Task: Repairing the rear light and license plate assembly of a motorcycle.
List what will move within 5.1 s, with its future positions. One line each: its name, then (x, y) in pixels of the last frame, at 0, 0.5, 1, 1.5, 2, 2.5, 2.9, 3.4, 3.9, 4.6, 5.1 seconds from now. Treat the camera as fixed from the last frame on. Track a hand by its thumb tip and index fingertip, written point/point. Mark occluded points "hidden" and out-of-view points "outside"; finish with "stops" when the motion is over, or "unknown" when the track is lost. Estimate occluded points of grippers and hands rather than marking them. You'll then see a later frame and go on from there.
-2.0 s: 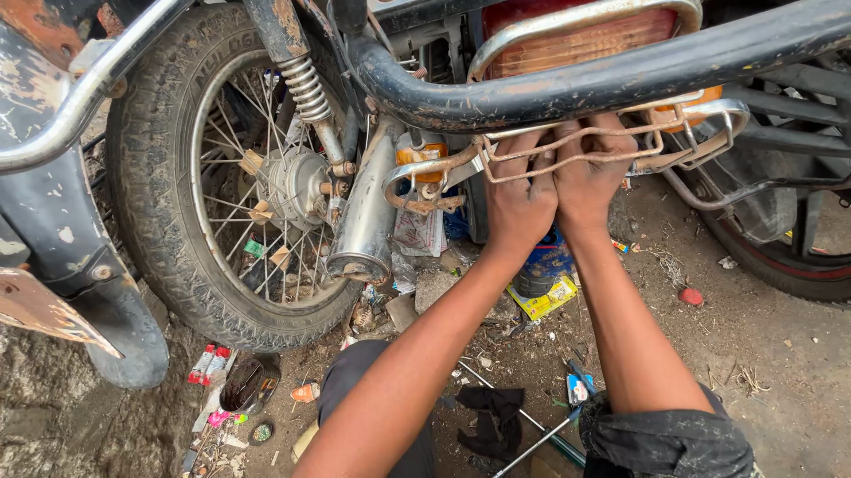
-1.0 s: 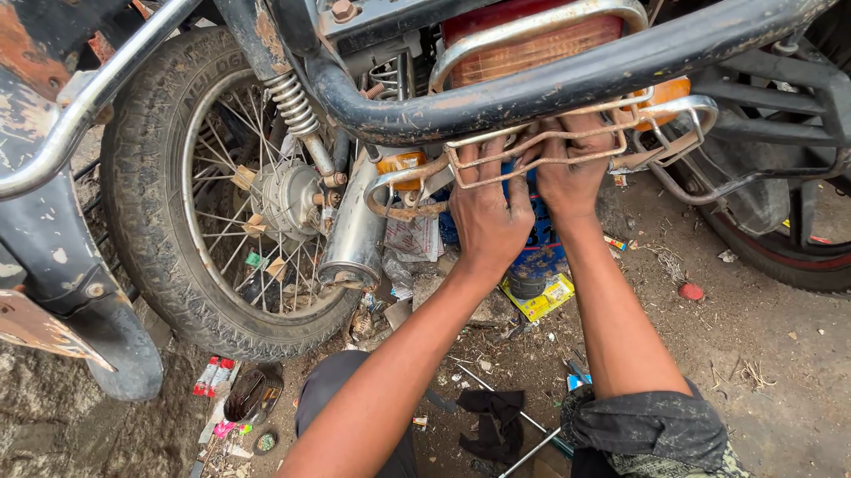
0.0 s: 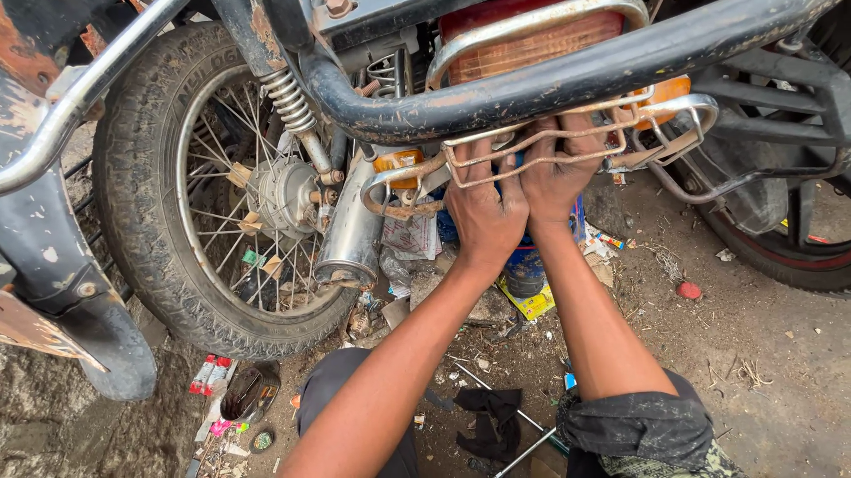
left hand: (509, 158)/(488, 119) (514, 154)/(495, 120) (521, 155)/(514, 129) (525, 157)/(519, 128) (510, 168)/(506, 122) (506, 152)/(493, 112) (510, 158)/(502, 117) (513, 163)/(495, 116) (518, 167)/(482, 121) (518, 164)/(495, 114) (536, 165)/(530, 111)
right hand: (545, 109)/(545, 99) (555, 97)/(550, 110) (560, 113)/(551, 115) (551, 114)/(550, 120) (515, 147)/(523, 115) (502, 141)/(514, 100) (509, 131)/(521, 102) (509, 139)/(523, 99) (511, 146)/(528, 101) (511, 148)/(538, 98) (527, 143)/(555, 94)

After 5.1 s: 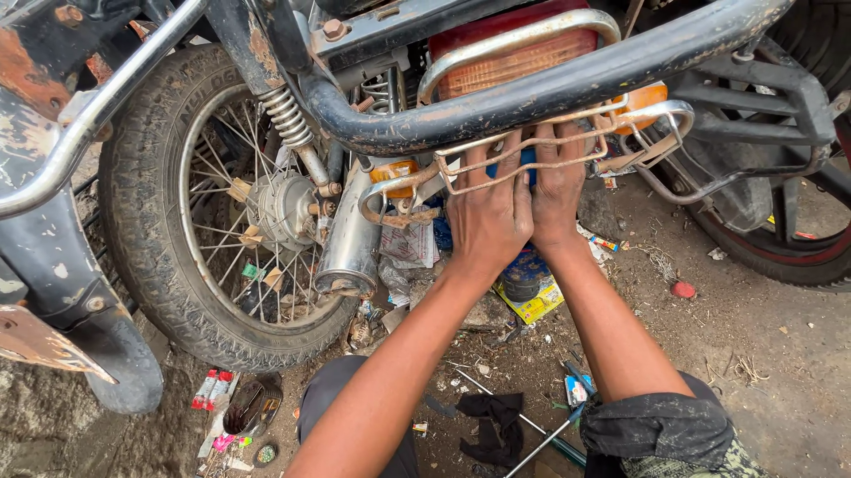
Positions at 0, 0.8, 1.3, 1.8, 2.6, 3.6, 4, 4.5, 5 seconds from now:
left hand: (523, 179)/(515, 127) (520, 165)/(487, 126) (499, 159)/(475, 131) (509, 151)/(484, 121) (476, 151)/(489, 121) (482, 154)/(474, 133) (488, 151)/(484, 131) (483, 156)/(480, 130) (489, 154)/(492, 128)
right hand: (514, 157)/(538, 110) (525, 158)/(537, 124) (502, 171)/(522, 131) (539, 150)/(546, 129) (538, 145)/(533, 139) (512, 151)/(535, 106) (517, 141)/(525, 116) (513, 130)/(519, 121) (523, 135)/(528, 118)

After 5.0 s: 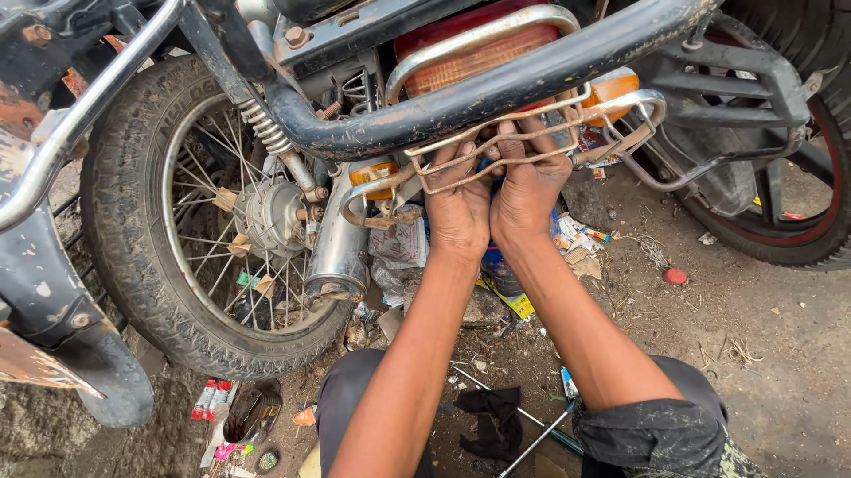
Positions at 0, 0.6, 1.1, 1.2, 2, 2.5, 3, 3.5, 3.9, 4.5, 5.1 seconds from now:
left hand: (468, 148)/(470, 122) (466, 145)/(452, 128) (464, 158)/(447, 132) (481, 163)/(452, 133) (497, 170)/(468, 131) (492, 170)/(458, 133) (490, 168)/(457, 133) (493, 169)/(469, 136) (482, 170)/(446, 141) (483, 177)/(435, 144) (483, 155)/(477, 132)
right hand: (500, 127)/(504, 110) (493, 124)/(491, 118) (505, 122)/(496, 127) (506, 122)/(494, 129) (489, 131)/(496, 112) (478, 138)/(477, 143) (478, 136)/(473, 135) (485, 136)/(485, 126) (466, 141)/(461, 150) (494, 131)/(488, 134) (519, 126)/(510, 127)

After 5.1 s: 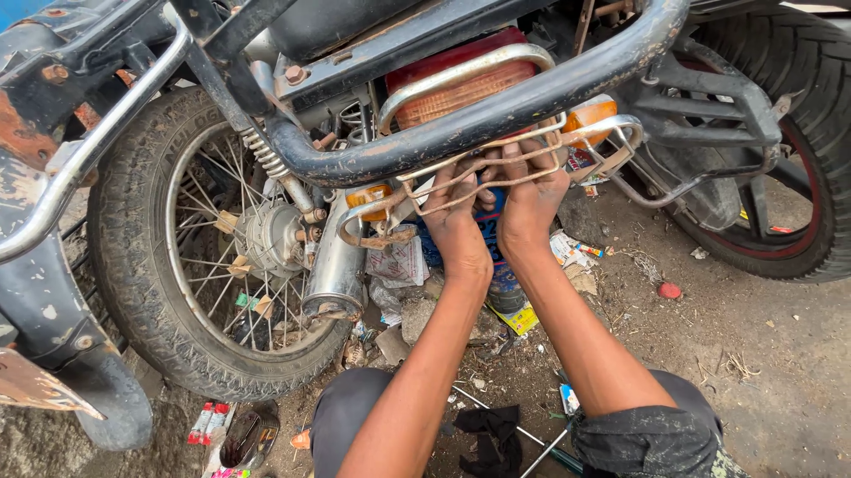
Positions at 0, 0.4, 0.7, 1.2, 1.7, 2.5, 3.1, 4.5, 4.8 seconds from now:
left hand: (474, 172)/(467, 151) (481, 163)/(479, 141) (485, 165)/(483, 142) (473, 173)/(463, 147) (494, 180)/(460, 142) (501, 174)/(461, 143) (495, 173)/(464, 140) (494, 166)/(462, 137) (491, 169)/(464, 143)
right hand: (506, 145)/(498, 146) (502, 163)/(502, 153) (518, 158)/(515, 151) (493, 167)/(493, 142) (503, 174)/(506, 132) (487, 163)/(486, 133) (467, 174)/(487, 122) (467, 171)/(485, 127) (463, 174)/(477, 127)

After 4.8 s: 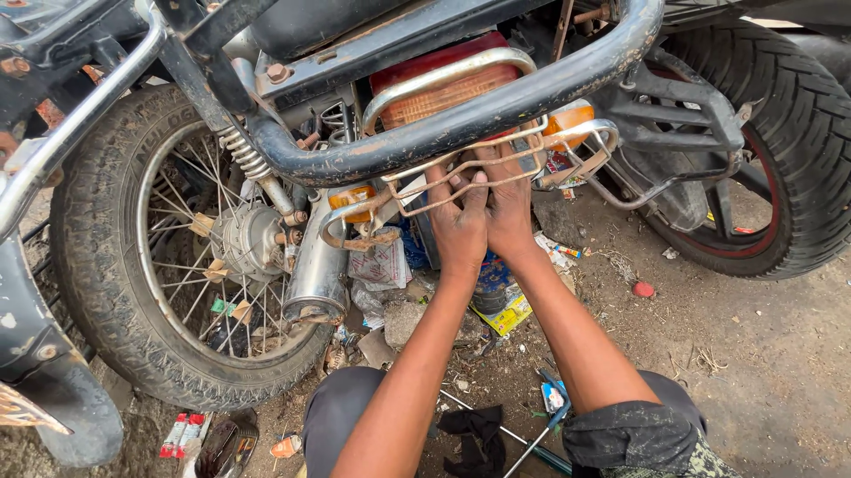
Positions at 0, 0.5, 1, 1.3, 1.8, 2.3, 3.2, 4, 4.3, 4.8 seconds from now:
left hand: (484, 172)/(457, 147) (474, 178)/(431, 150) (445, 168)/(439, 151) (449, 161)/(430, 144) (445, 153)/(434, 141) (445, 153)/(442, 144) (438, 154)/(436, 154) stops
right hand: (456, 178)/(470, 132) (457, 171)/(467, 137) (460, 156)/(462, 142) (470, 140)/(477, 136) (475, 135)/(472, 136) (476, 142)/(475, 126) (479, 128)/(486, 124) (475, 137)/(478, 140) (475, 135)/(480, 135) (484, 141)/(485, 138)

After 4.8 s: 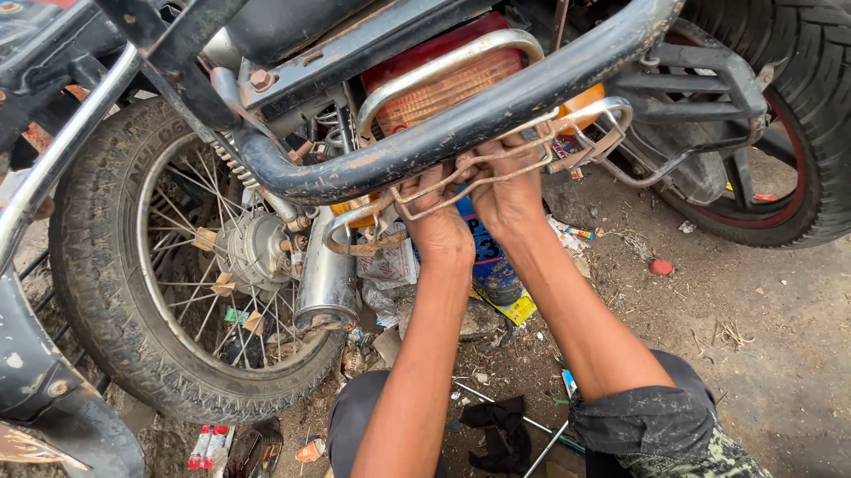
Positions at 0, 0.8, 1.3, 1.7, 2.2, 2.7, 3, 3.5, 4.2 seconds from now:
blue printed mud flap: (483, 242) (481, 240) (481, 240) (481, 242) (482, 237) (476, 235) (458, 242) (472, 239) (470, 237)
left hand: (437, 158)/(431, 152) (426, 157)/(421, 140) (424, 161)/(419, 148) (431, 161)/(418, 145) (431, 162)/(412, 149) (444, 161)/(442, 145) (448, 165)/(426, 143) (452, 163)/(451, 144) (443, 172)/(415, 142)
right hand: (481, 136)/(482, 132) (480, 127)/(481, 121) (476, 123)/(475, 134) (477, 132)/(475, 126) (455, 148)/(454, 136) (458, 142)/(461, 125) (453, 147)/(452, 132) (456, 153)/(463, 121) (437, 170)/(446, 122)

